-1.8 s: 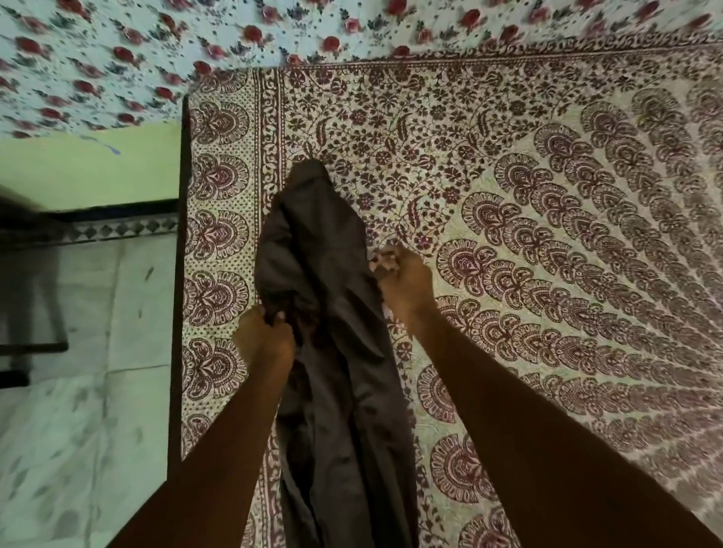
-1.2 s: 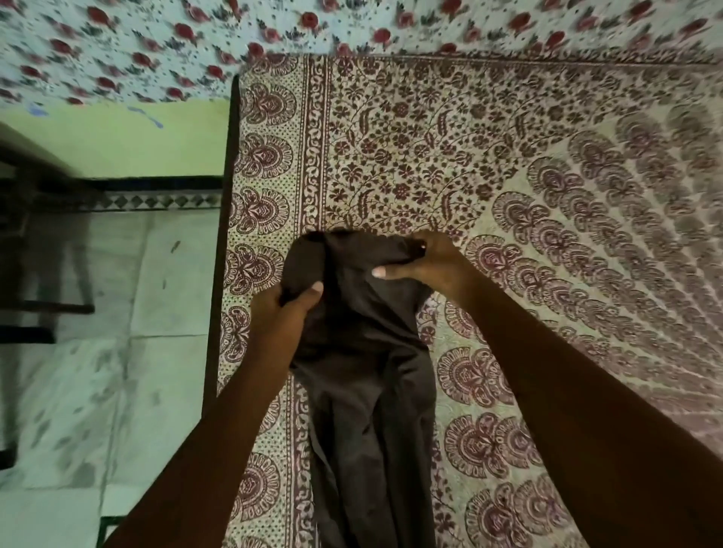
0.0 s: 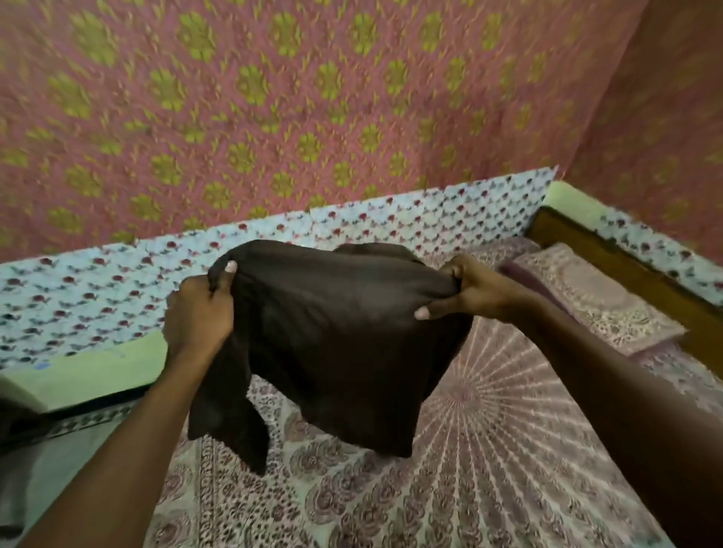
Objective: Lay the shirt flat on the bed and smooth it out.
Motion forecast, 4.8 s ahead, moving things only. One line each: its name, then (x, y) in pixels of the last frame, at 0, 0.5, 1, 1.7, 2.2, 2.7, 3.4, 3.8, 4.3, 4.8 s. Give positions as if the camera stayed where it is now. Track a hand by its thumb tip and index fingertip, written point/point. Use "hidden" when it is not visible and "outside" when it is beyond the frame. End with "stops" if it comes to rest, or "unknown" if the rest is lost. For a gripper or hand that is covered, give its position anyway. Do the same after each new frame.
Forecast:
dark brown long-sleeved shirt: (345, 339) (441, 334) (464, 333) (624, 401) (630, 440) (506, 386) (448, 373) (431, 378) (425, 376) (422, 372)
left hand: (228, 261)/(217, 306) (299, 226)/(282, 272) (367, 260)/(365, 248) (482, 391)/(497, 409) (465, 356)/(479, 341) (378, 338)/(381, 323) (371, 341)/(364, 330) (382, 357)/(367, 340) (374, 331)/(362, 319) (403, 347)/(381, 330)
right hand: (422, 319)/(442, 310) (520, 250)/(545, 251) (596, 237)/(592, 234) (703, 337)/(705, 338) (666, 295)/(643, 281) (548, 291)/(538, 281) (472, 304)/(467, 298) (453, 330)/(451, 316) (435, 309)/(438, 302) (430, 327)/(427, 319)

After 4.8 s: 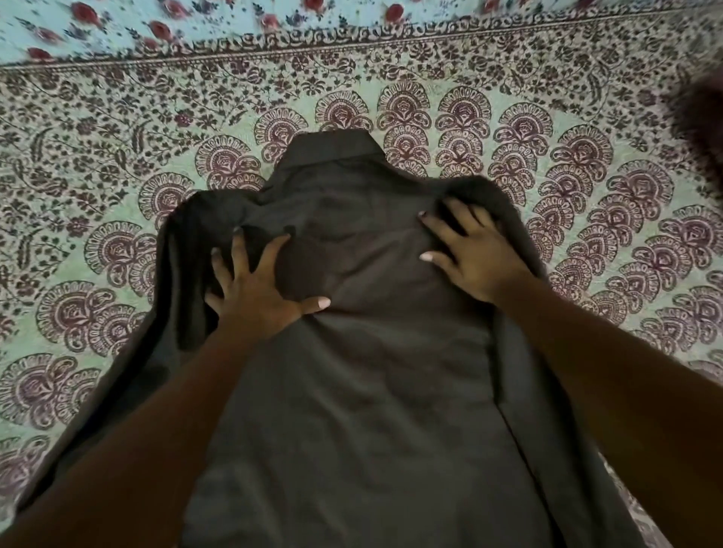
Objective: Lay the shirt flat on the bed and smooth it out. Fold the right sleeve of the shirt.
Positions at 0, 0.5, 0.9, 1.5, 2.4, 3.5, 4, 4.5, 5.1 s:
dark brown long-sleeved shirt: (361, 379) (362, 372) (384, 399) (360, 429) (370, 503) outside (479, 507) (507, 484) (658, 395)
left hand: (330, 300)/(287, 237) (333, 305)/(281, 212) (329, 303)/(293, 231) (331, 479)/(291, 422) outside outside (622, 518)/(572, 457) (620, 486)/(577, 430) (633, 307)/(589, 273)
right hand: (424, 254)/(425, 220) (439, 225)/(450, 193) (486, 270)/(506, 234) (398, 452)/(403, 390) outside outside outside outside outside

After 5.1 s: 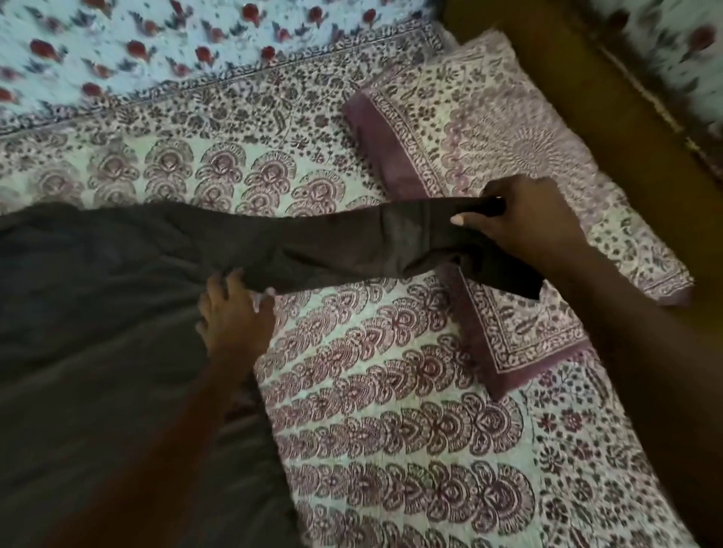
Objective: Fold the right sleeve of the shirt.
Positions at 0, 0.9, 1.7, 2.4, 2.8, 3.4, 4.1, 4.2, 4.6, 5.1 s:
dark brown long-sleeved shirt: (96, 367) (148, 322) (88, 358) (181, 304) (158, 310) (97, 439) stops
left hand: (269, 293)/(237, 274) (300, 270)/(273, 237) (245, 264)/(223, 237) (352, 264)/(328, 227) (334, 255)/(324, 229) (237, 394)/(200, 356) (228, 533)/(191, 475) outside/(201, 490) (198, 537)/(161, 484) outside/(168, 513)
right hand: (453, 218)/(480, 212) (381, 242)/(371, 211) (274, 259)/(271, 225) (420, 227)/(416, 190) (389, 238)/(397, 193) (201, 306)/(198, 269) (214, 407)/(206, 358) (189, 383)/(190, 332) (241, 494)/(238, 434) (200, 469)/(205, 414)

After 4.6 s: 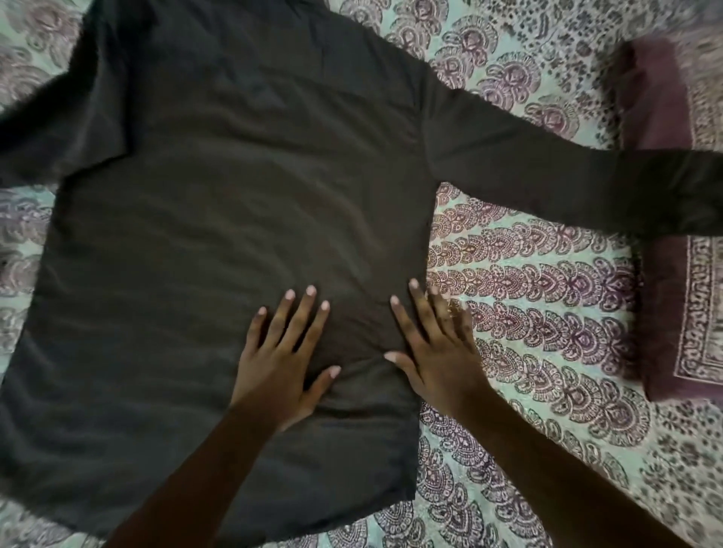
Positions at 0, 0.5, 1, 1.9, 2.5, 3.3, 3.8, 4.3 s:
left hand: (335, 365)/(319, 303) (330, 403)/(315, 331) (322, 519)/(316, 443) (275, 471)/(267, 409) (175, 444)/(162, 384) (56, 513)/(26, 454) (13, 406)/(16, 352) (0, 362)/(16, 315)
right hand: (388, 350)/(400, 298) (356, 309)/(378, 265) (340, 375)/(364, 328) (321, 417)/(353, 377) (323, 407)/(354, 367) (132, 527)/(136, 462) (34, 536)/(14, 494) (52, 421)/(57, 360)

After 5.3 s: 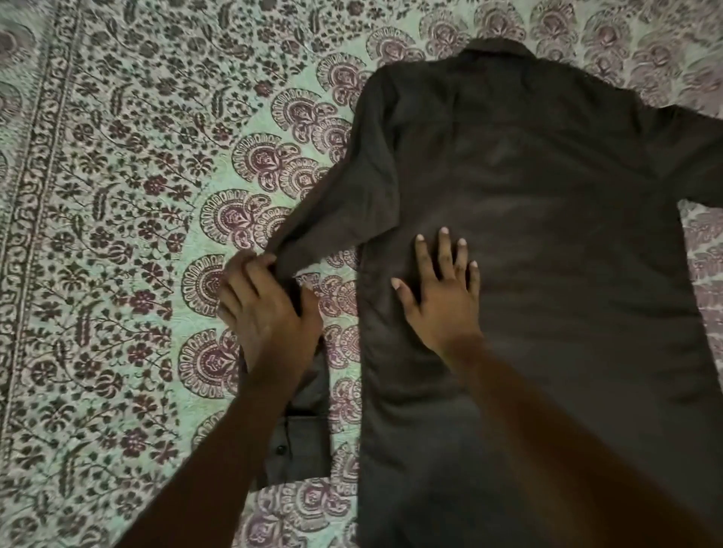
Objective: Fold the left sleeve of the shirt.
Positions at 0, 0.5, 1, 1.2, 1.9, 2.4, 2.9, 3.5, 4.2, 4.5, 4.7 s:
dark brown long-sleeved shirt: (531, 294) (496, 299) (418, 241) (388, 218) (369, 202) (367, 197) (437, 225) (521, 270) (526, 261) (511, 251) (511, 251)
left hand: (303, 290)/(267, 267) (155, 245)/(159, 282) (38, 156)/(20, 148) (31, 101)/outside (42, 117)/(7, 120) (80, 190)/(73, 151) (198, 191)/(196, 148) (376, 145)/(387, 121) (430, 153)/(435, 122) (402, 147)/(399, 111) (340, 162)/(327, 122)
right hand: (399, 281)/(423, 240) (281, 231)/(301, 242) (204, 172)/(231, 161) (190, 165)/(228, 156) (212, 168)/(236, 138) (174, 161)/(197, 121) (267, 165)/(286, 135) (417, 206)/(445, 183) (452, 188)/(465, 169) (482, 151)/(505, 120) (479, 147)/(504, 116)

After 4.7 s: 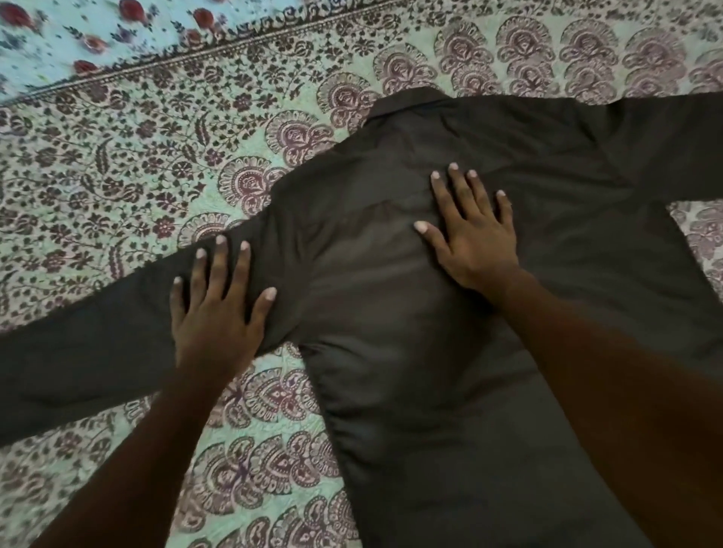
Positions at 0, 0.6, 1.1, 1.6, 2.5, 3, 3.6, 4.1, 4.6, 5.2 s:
dark brown long-sleeved shirt: (508, 328) (508, 328) (445, 290) (450, 306) (219, 385) (87, 441) stops
left hand: (268, 290)/(241, 246) (98, 346)/(58, 319) (50, 343)/(29, 311) (68, 314)/(57, 305) outside outside outside outside outside outside
right hand: (422, 221)/(440, 174) (206, 293)/(248, 225) (197, 265)/(240, 203) (225, 258)/(278, 206) (58, 363)/(124, 285) (34, 394)/(99, 314) (1, 411)/(39, 324) (23, 376)/(79, 289) (98, 309)/(180, 250) outside

